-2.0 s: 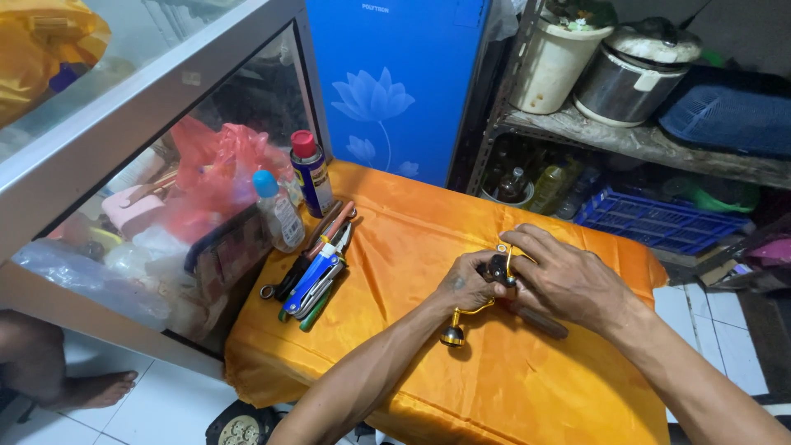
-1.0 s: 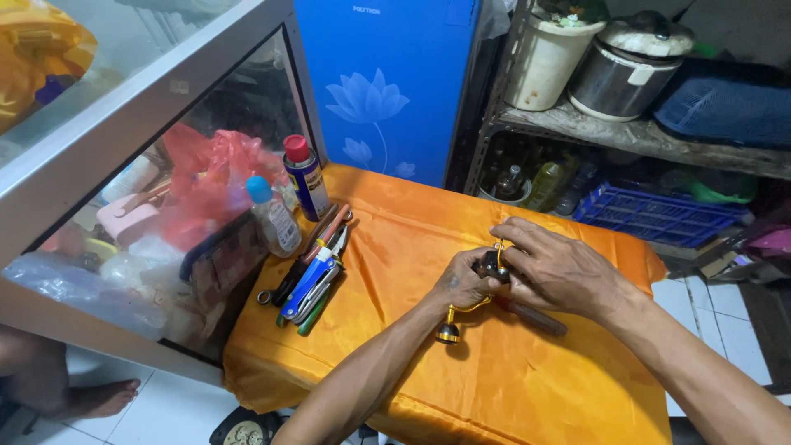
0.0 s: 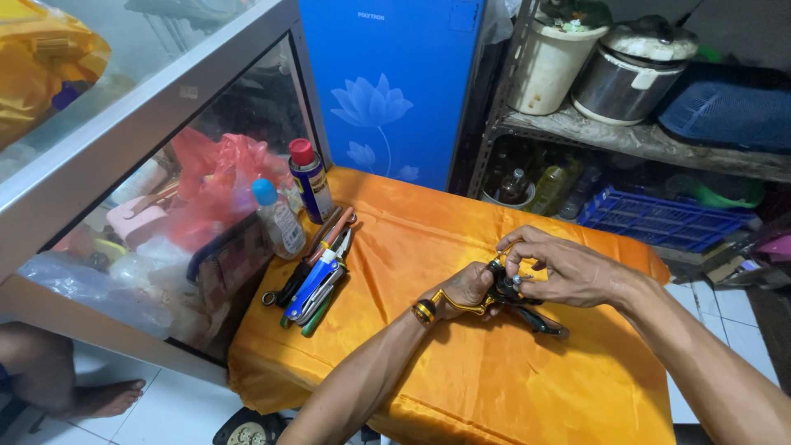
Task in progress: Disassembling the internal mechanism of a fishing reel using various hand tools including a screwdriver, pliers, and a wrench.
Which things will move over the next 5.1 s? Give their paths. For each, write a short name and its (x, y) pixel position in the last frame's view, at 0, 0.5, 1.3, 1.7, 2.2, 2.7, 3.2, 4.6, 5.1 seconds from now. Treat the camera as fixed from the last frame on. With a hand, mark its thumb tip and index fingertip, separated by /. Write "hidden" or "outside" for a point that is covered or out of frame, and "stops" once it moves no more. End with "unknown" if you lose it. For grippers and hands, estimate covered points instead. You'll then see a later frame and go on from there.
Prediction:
black and gold fishing reel: (502, 284) (503, 281) (500, 273) (501, 272) (501, 271) (502, 269) (499, 267) (492, 260) (488, 259)
left hand: (495, 270)/(507, 296) (505, 275)/(508, 293) (509, 282)/(513, 278) (505, 278)/(510, 276) (503, 274)/(507, 275) (501, 273)/(507, 271) (501, 274)/(504, 269) (472, 235)/(498, 238) (474, 230)/(502, 256)
right hand: (515, 288)/(512, 276) (515, 294)/(519, 277) (507, 283)/(523, 273) (512, 286)/(521, 267) (522, 288)/(520, 271) (516, 288)/(516, 271) (504, 283)/(514, 270) (504, 259)/(508, 250) (502, 261)/(506, 254)

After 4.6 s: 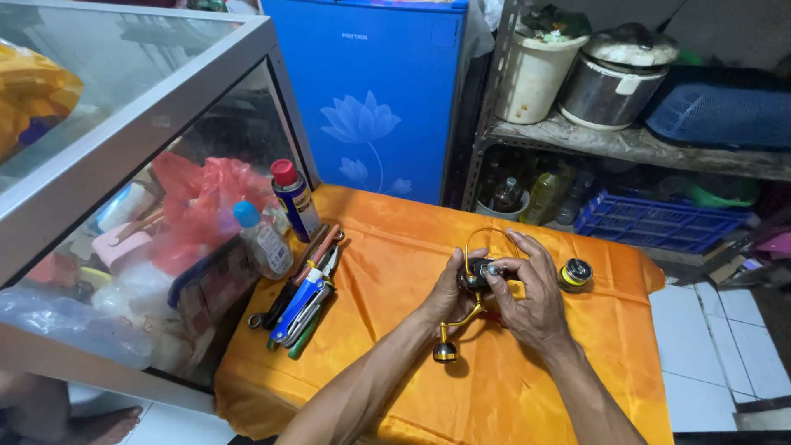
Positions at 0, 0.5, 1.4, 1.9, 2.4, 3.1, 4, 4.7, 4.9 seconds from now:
black and gold fishing reel: (480, 274) (475, 274) (471, 269) (468, 269) (470, 274) (476, 274) (462, 276) stops
left hand: (459, 250)/(487, 251) (460, 245)/(491, 269) (456, 240)/(482, 272) (446, 239)/(488, 277) (448, 245)/(497, 276) (466, 250)/(494, 265) (453, 256)/(476, 264) stops
right hand: (490, 274)/(493, 265) (488, 276)/(491, 269) (482, 282)/(489, 255) (477, 283)/(480, 270) (477, 288)/(491, 273) (482, 289)/(479, 281) (477, 297)/(499, 275) (509, 285)/(513, 281) (491, 292)/(500, 280)

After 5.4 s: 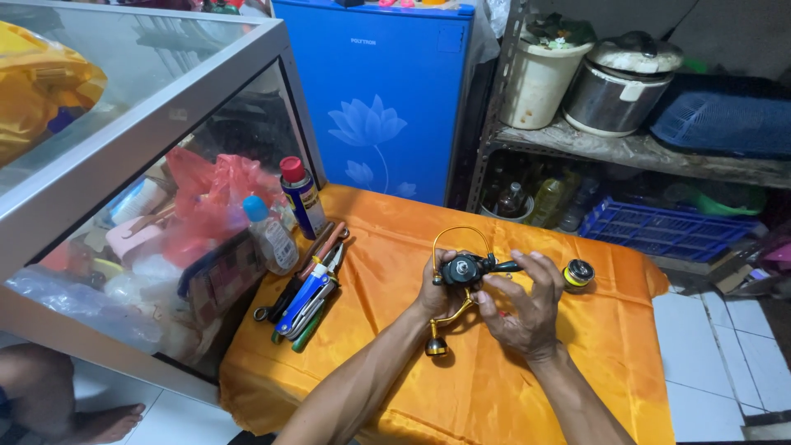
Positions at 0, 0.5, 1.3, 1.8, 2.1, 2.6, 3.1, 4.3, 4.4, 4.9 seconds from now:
black and gold fishing reel: (462, 269) (461, 269) (460, 268) (470, 271) (478, 268) (474, 273) (469, 273) (477, 275) (477, 275) (470, 267)
left hand: (452, 252)/(474, 258) (451, 253)/(473, 258) (450, 251)/(472, 254) (468, 253)/(496, 267) (473, 249)/(501, 264) (469, 255)/(498, 261) (464, 253)/(493, 268) (474, 258)/(498, 250) (475, 258)/(499, 250) (461, 249)/(486, 259)
right hand: (481, 291)/(487, 277) (485, 289)/(492, 270) (520, 258)/(518, 235) (526, 251)/(525, 234) (537, 254)/(535, 237) (531, 255)/(531, 236) (519, 262)/(527, 237) (479, 277)/(484, 266) (479, 276)/(485, 266) (482, 275)/(492, 256)

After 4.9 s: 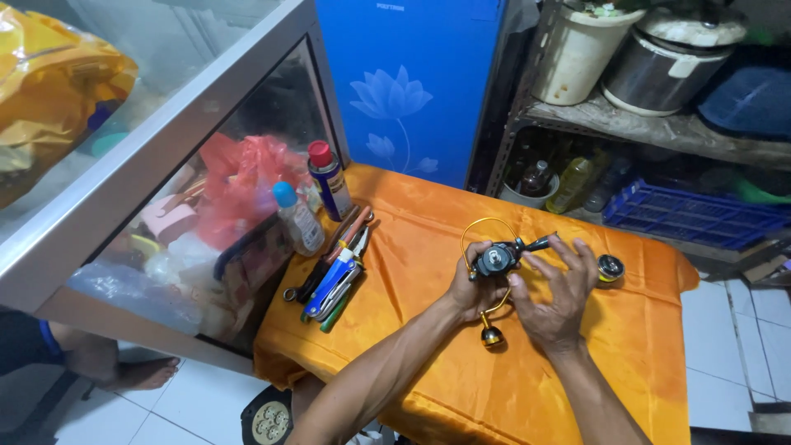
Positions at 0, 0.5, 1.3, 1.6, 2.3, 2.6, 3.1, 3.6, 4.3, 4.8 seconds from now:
green and yellow pliers: (342, 292) (342, 292) (340, 285) (342, 285) (334, 310) (417, 293) (624, 325) (622, 333) (618, 291) (570, 239)
left hand: (489, 241)/(513, 251) (486, 233)/(512, 245) (485, 236)/(516, 243) (484, 234)/(515, 242) (479, 233)/(509, 244) (475, 241)/(491, 238) (476, 236)/(507, 248) (477, 237)/(509, 250) (490, 239)/(495, 246) (484, 232)/(515, 241)
right hand: (513, 275)/(524, 256) (365, 313)/(361, 303) (369, 304)/(333, 285) (341, 305)/(335, 288) (321, 325)/(323, 309) (442, 300)/(432, 285) (644, 301)/(637, 316) (678, 317)/(651, 309) (652, 284)/(620, 271) (579, 227)/(572, 221)

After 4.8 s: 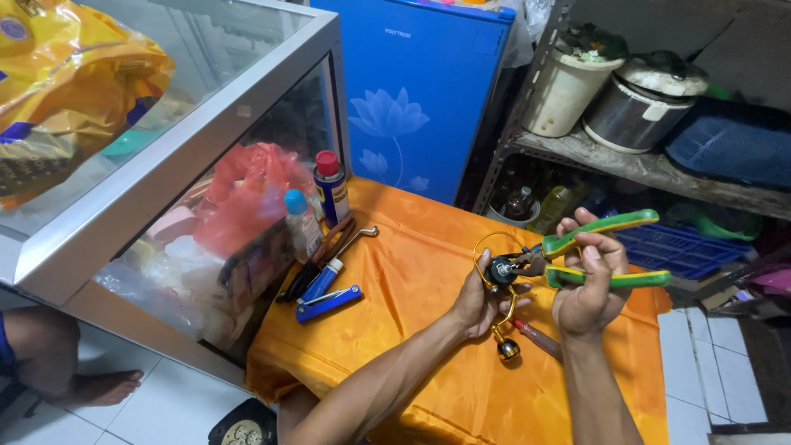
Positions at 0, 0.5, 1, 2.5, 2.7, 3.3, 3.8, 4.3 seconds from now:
green and yellow pliers: (581, 257) (581, 254) (571, 249) (567, 251) (564, 247) (562, 251) stops
left hand: (491, 249)/(517, 259) (492, 249)/(513, 260) (494, 249)/(515, 260) (485, 252)/(511, 261) (487, 254)/(500, 265) (486, 251)/(497, 261) (489, 254)/(503, 261) (487, 251)/(508, 258)
right hand: (590, 247)/(582, 241) (584, 248)/(593, 232) (566, 252)/(576, 217) (597, 252)/(582, 231) (589, 245)/(578, 218) (586, 259)/(581, 231) (592, 265)/(588, 246) (590, 265)/(587, 247)

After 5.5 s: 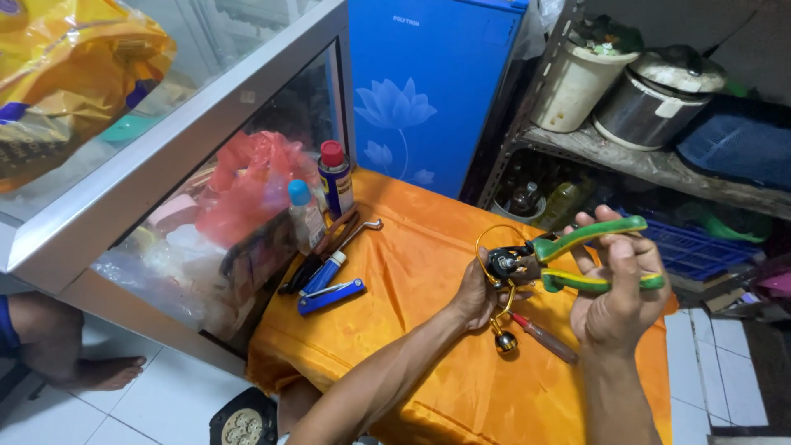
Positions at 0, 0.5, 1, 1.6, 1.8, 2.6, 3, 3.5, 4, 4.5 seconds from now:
green and yellow pliers: (571, 262) (574, 255) (559, 248) (561, 250) (564, 251) (564, 251) (565, 250) (563, 243) (559, 245) (557, 250)
right hand: (617, 242)/(609, 244) (605, 261)/(600, 231) (586, 258)/(577, 227) (590, 262)/(587, 212) (591, 261)/(591, 215) (605, 269)/(590, 224) (614, 262)/(589, 219) (605, 243)/(582, 209) (599, 247)/(585, 206) (637, 257)/(586, 221)

